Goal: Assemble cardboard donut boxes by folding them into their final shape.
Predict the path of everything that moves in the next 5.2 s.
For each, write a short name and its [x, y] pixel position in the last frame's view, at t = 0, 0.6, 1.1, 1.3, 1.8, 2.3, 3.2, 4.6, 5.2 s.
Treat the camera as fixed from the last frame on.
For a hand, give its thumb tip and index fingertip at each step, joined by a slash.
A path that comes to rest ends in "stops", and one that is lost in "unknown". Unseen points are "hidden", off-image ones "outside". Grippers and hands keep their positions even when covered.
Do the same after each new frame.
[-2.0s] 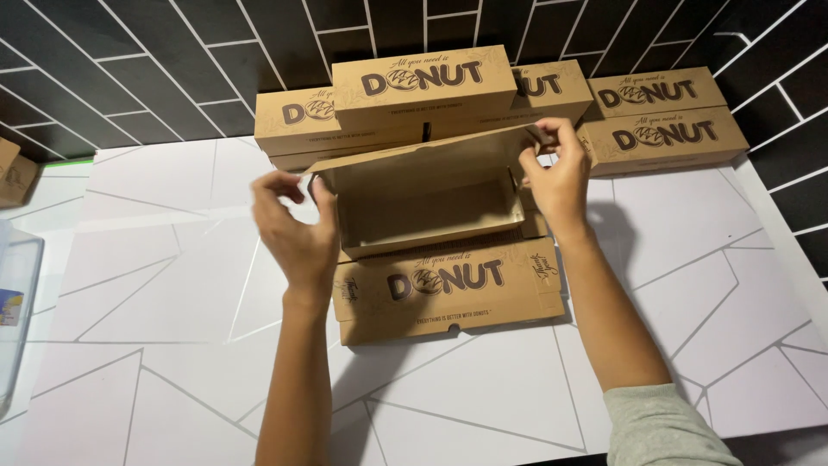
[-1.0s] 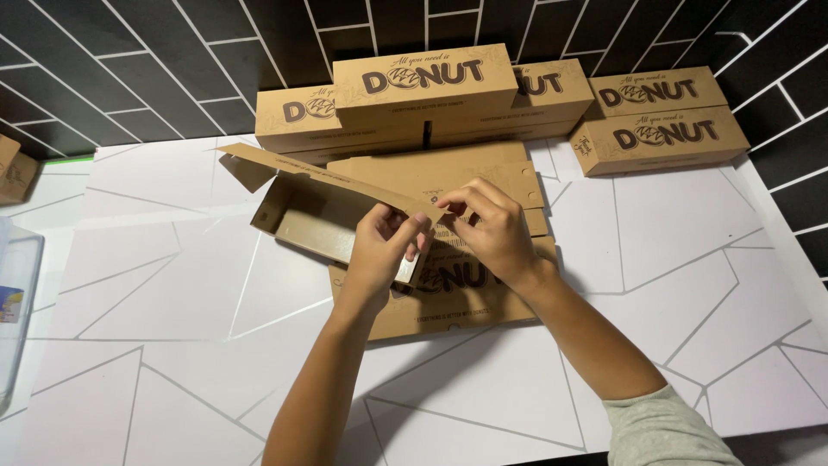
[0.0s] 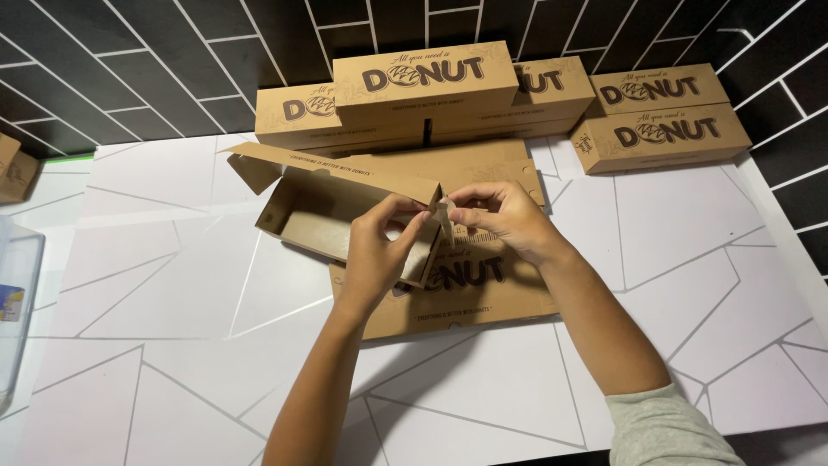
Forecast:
brown cardboard donut box: [339, 210] [340, 204] [342, 199] [338, 207] [336, 210] [337, 206] [342, 202] [444, 195] [455, 210]
left hand: [429, 216]/[423, 211] [432, 212]/[427, 208] [430, 211]/[430, 198] [426, 207]/[426, 195] [433, 211]/[424, 207] [430, 214]/[425, 208] [435, 211]/[432, 201] [372, 225]/[344, 167] [347, 202]/[354, 184]
right hand: [449, 217]/[445, 204] [445, 217]/[446, 202] [442, 214]/[451, 214] [450, 208]/[451, 201] [451, 203]/[448, 196] [450, 206]/[444, 199] [444, 205]/[447, 195] [553, 147]/[544, 127] [523, 188]/[505, 186]

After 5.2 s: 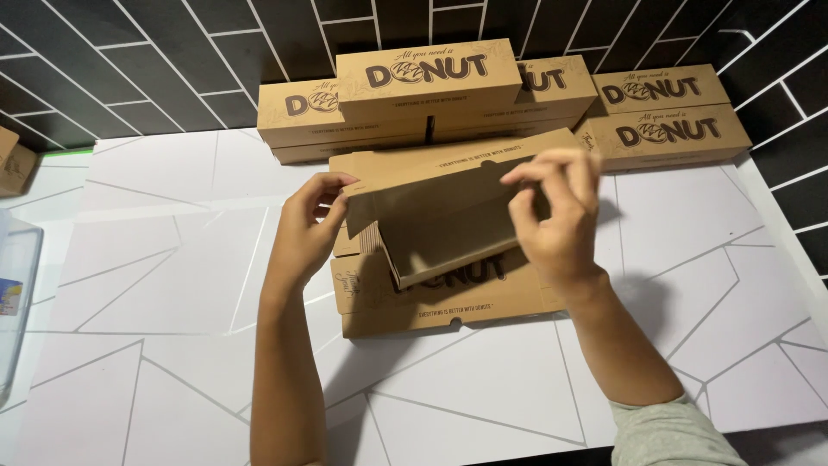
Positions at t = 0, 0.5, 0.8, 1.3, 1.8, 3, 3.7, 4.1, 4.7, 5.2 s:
brown cardboard donut box: [455, 210] [529, 212] [533, 210] [526, 203] [525, 202] [504, 203] [427, 203] [439, 201] [433, 188] [435, 181]
left hand: [347, 201]/[355, 183] [416, 219]/[426, 209] [425, 224]/[435, 211] [417, 215]/[422, 203] [423, 224]/[426, 209] [411, 217]/[396, 196] [317, 203]/[318, 185] [340, 218]/[353, 175] [357, 192]/[338, 173] [365, 219]/[339, 179]
right hand: [523, 189]/[505, 186] [443, 225]/[441, 238] [445, 219]/[446, 231] [442, 219]/[448, 204] [444, 224]/[441, 200] [441, 229]/[415, 205] [534, 190]/[538, 163] [541, 199]/[519, 165] [507, 188]/[504, 159] [502, 213]/[502, 150]

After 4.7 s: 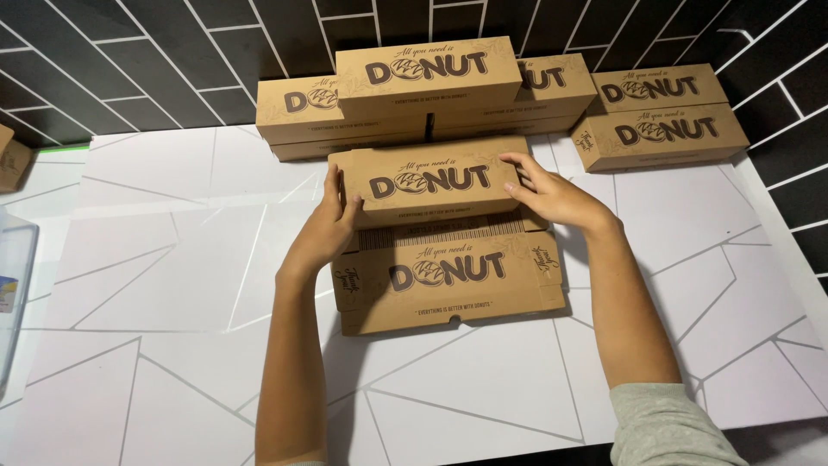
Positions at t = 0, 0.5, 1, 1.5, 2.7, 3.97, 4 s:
left hand: [356, 189]/[337, 170] [364, 216]/[338, 176] [346, 188]/[343, 165] [337, 210]/[329, 195] [333, 212]/[324, 202] [346, 206]/[335, 199] [347, 206]/[335, 199]
right hand: [506, 186]/[503, 156] [501, 210]/[502, 148] [505, 204]/[490, 155] [507, 198]/[493, 150] [513, 201]/[489, 154] [506, 204]/[487, 161] [504, 205]/[488, 162]

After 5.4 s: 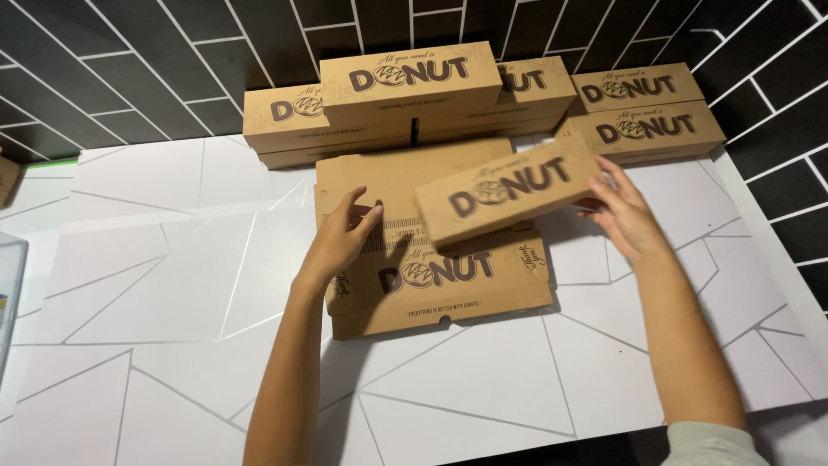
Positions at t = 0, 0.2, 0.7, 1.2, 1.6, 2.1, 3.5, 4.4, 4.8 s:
brown cardboard donut box: [508, 193] [618, 216] [673, 198] [675, 183] stops
flat cardboard donut box blank: [417, 236] [417, 236] [417, 236] [417, 236] [417, 236] [417, 236] [432, 229] [444, 233] [441, 242]
left hand: [382, 209]/[366, 191] [384, 249]/[379, 226] [412, 331]/[397, 288] [417, 336]/[400, 288] [417, 335]/[401, 288] [414, 335]/[404, 290] [370, 300]/[369, 292] [296, 144]/[272, 156] [425, 351]/[413, 306]
right hand: [593, 183]/[596, 158] [695, 200]/[687, 188] [677, 215]/[723, 189] [650, 213]/[680, 184] [650, 214]/[682, 183] [550, 270]/[548, 245] [535, 289]/[521, 264] [584, 105]/[587, 101] [515, 152]/[518, 147]

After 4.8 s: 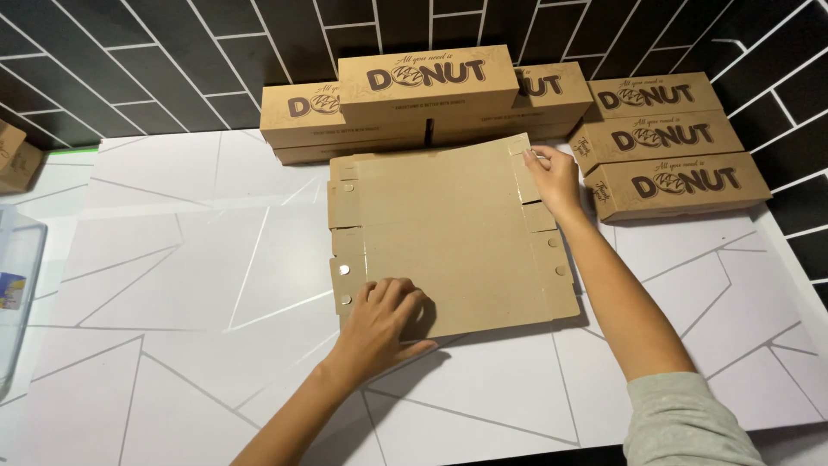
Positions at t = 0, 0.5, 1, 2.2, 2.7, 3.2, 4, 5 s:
flat cardboard donut box blank: [449, 237] [439, 211] stops
left hand: [430, 343]/[420, 298] [418, 279]/[408, 272] [425, 288]/[435, 267] [439, 300]/[423, 255] [438, 296]/[400, 248] [435, 295]/[403, 249] [452, 319]/[435, 259] [447, 306]/[427, 254]
right hand: [526, 151]/[529, 146] [462, 277]/[465, 260] [452, 280]/[439, 266] [442, 309]/[442, 257] [437, 317]/[449, 254] [434, 336]/[440, 263] [446, 313]/[444, 255] [448, 304]/[455, 254]

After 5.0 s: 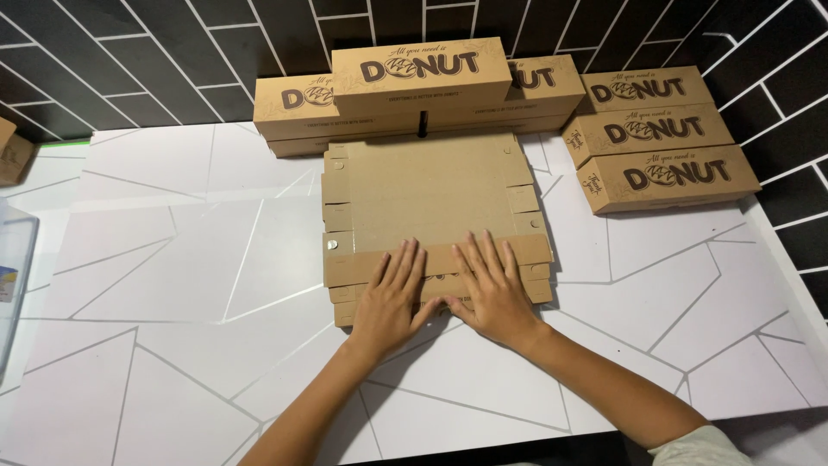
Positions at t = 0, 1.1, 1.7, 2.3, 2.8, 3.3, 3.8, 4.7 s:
left hand: [443, 302]/[423, 251] [439, 298]/[424, 252] [431, 292]/[417, 250] [434, 304]/[430, 258] [431, 312]/[429, 264] [429, 306]/[413, 254] [427, 306]/[404, 251] [433, 310]/[411, 253]
right hand: [444, 300]/[451, 250] [444, 301]/[435, 259] [443, 302]/[442, 255] [441, 316]/[435, 262] [445, 329]/[445, 262] [443, 325]/[452, 256] [442, 324]/[459, 251] [443, 325]/[451, 256]

